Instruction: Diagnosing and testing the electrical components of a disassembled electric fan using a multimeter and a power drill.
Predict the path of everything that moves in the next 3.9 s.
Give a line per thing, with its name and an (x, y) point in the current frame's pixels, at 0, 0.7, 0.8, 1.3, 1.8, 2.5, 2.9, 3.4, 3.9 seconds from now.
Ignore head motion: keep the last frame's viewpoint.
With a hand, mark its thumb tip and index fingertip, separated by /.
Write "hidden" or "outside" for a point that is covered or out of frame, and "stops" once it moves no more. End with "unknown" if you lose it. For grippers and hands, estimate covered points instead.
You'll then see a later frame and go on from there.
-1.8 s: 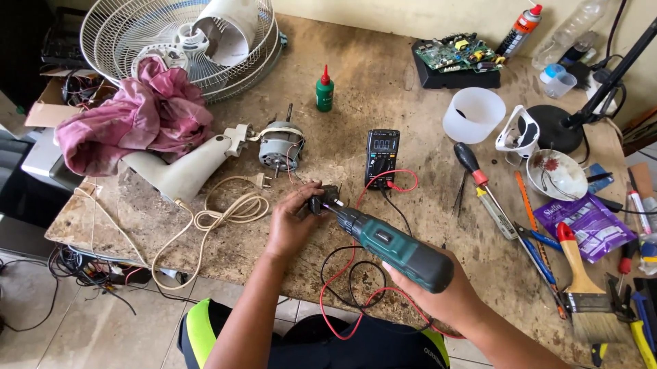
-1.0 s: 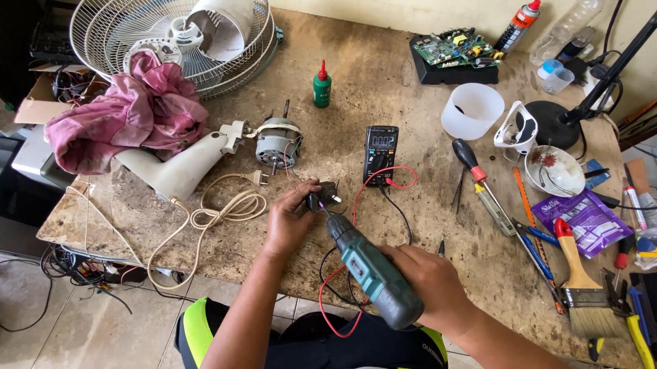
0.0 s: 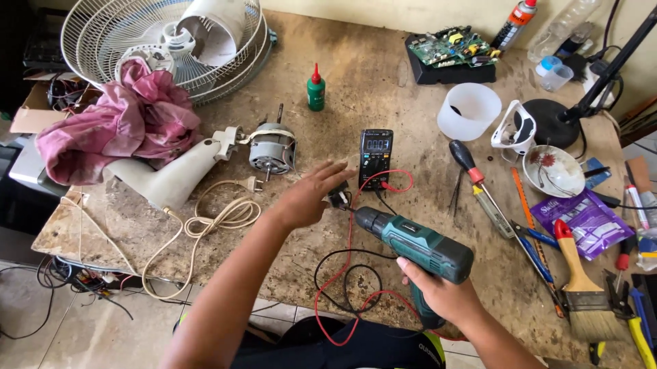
teal cordless drill: (423, 248) (406, 230) (401, 228) (389, 230) (390, 233) (388, 222) (392, 222) (399, 225) (421, 242)
black fan gearbox with white shaft: (338, 196) (307, 203) (308, 204) (312, 205) (311, 204) (310, 204) (310, 204) (305, 199) (292, 190)
left hand: (310, 201)/(353, 166) (319, 218)/(310, 188) (320, 215)/(312, 189) (321, 214)/(313, 187) (323, 212)/(313, 186) (318, 211)/(310, 188) (323, 212)/(310, 189) (318, 207)/(306, 181) (311, 197)/(283, 170)
right hand: (403, 264)/(400, 253) (389, 249)/(388, 260) (389, 254)/(388, 256) (389, 255)/(387, 250) (391, 257)/(390, 256) (394, 245)/(388, 240) (395, 249)/(390, 238) (404, 246)/(398, 241) (419, 261)/(414, 251)

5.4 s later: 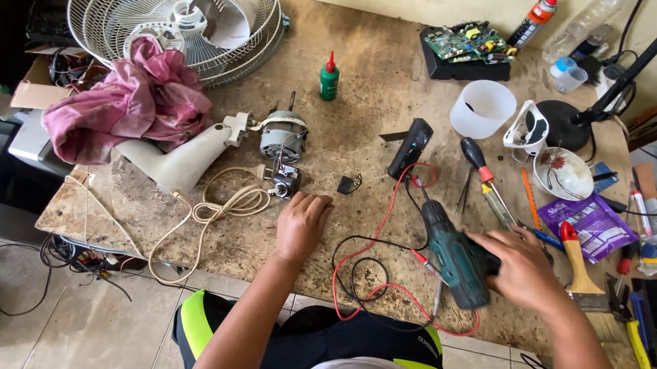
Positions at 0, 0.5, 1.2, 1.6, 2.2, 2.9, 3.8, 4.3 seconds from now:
teal cordless drill: (458, 262) (490, 272) (503, 271) stops
black digital multimeter: (410, 149) (410, 149) (415, 153) (396, 157) (383, 160) (426, 127) stops
left hand: (333, 205)/(330, 202) (334, 206)/(333, 206) (331, 208)/(332, 208) (330, 205)/(332, 201) (330, 207)/(323, 206) (355, 225)/(344, 225) (350, 220)/(343, 218) (339, 216)/(343, 206)
right hand: (486, 278)/(470, 232) (515, 298)/(507, 245) (409, 136)/(418, 122) (395, 122)/(395, 121) (354, 127)/(363, 122) (353, 229)/(350, 221) (501, 108)/(503, 102) (417, 124)/(419, 123)

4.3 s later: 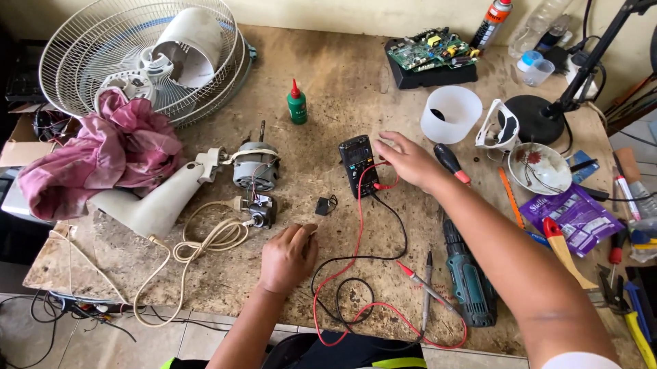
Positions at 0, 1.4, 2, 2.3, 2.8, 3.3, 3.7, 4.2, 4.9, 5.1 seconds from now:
small black capacitor: (323, 206) (327, 201) (330, 202) (332, 205) (334, 205) (327, 196) (296, 216) (170, 202) (166, 181) (164, 177)
pink cloth: (101, 156) (101, 156) (101, 156) (101, 156) (101, 156) (101, 156) (107, 153) (105, 161) (96, 177) (93, 179)
left hand: (314, 239)/(315, 230) (306, 200)/(323, 204) (314, 198)/(328, 197) (320, 203)/(327, 203) (318, 201)/(324, 204) (318, 197)/(322, 196) (277, 217)/(283, 217) (142, 212)/(148, 203) (147, 181)/(153, 171) (144, 180)/(151, 171)
right hand: (376, 141)/(382, 137) (339, 205)/(337, 194) (336, 206)/(336, 198) (334, 202)/(339, 199) (337, 196)/(338, 199) (323, 190)/(326, 175) (160, 149)/(164, 133) (166, 153)/(178, 154) (127, 183)/(130, 170) (126, 187)/(128, 170)

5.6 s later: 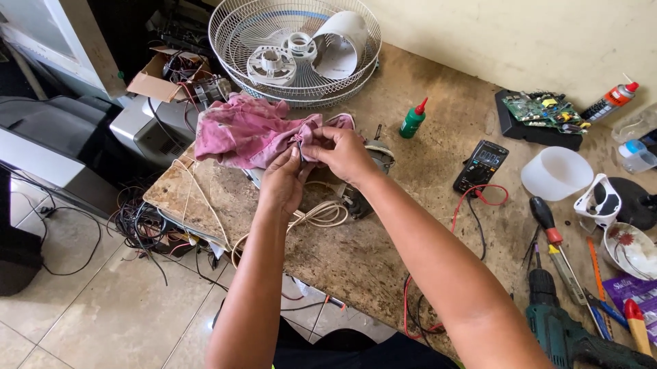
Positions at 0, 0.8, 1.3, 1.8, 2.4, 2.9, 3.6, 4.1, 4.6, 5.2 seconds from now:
small black capacitor: (300, 152) (400, 204) (425, 206) (422, 209) (423, 213) (428, 216) stops
red multimeter probe: (503, 324) (503, 324) (488, 308) (509, 312) (455, 210) (444, 190) (445, 199) (457, 194) (495, 198) (474, 198)
black multimeter probe: (512, 340) (512, 340) (513, 305) (510, 299) (453, 222) (397, 181) stops
left hand: (296, 150)/(299, 143) (398, 203)/(396, 189) (430, 208)/(427, 188) (426, 216)/(421, 199) (422, 211)/(437, 183) (416, 181)/(417, 177) (420, 188)/(415, 187) (417, 188)/(415, 187) stops
right hand: (302, 146)/(306, 137) (485, 211)/(486, 195) (488, 325)/(496, 310) (503, 311)/(503, 298) (444, 218)/(446, 210) (426, 188)/(425, 194) (423, 203)/(427, 196) (443, 201)/(449, 187) (502, 193)/(504, 183) (458, 190)/(460, 188)

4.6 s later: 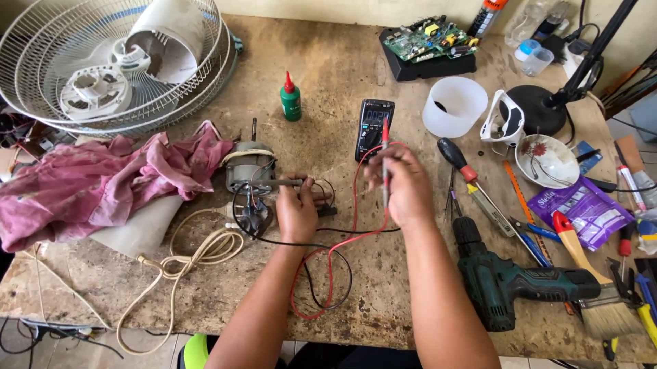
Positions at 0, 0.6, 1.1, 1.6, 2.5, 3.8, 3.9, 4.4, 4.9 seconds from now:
red multimeter probe: (386, 164) (371, 169) (360, 163) (362, 155) (370, 152) stops
right hand: (390, 158)/(388, 146) (351, 167)/(355, 162) (344, 162)/(341, 158) (345, 158)/(343, 160) stops

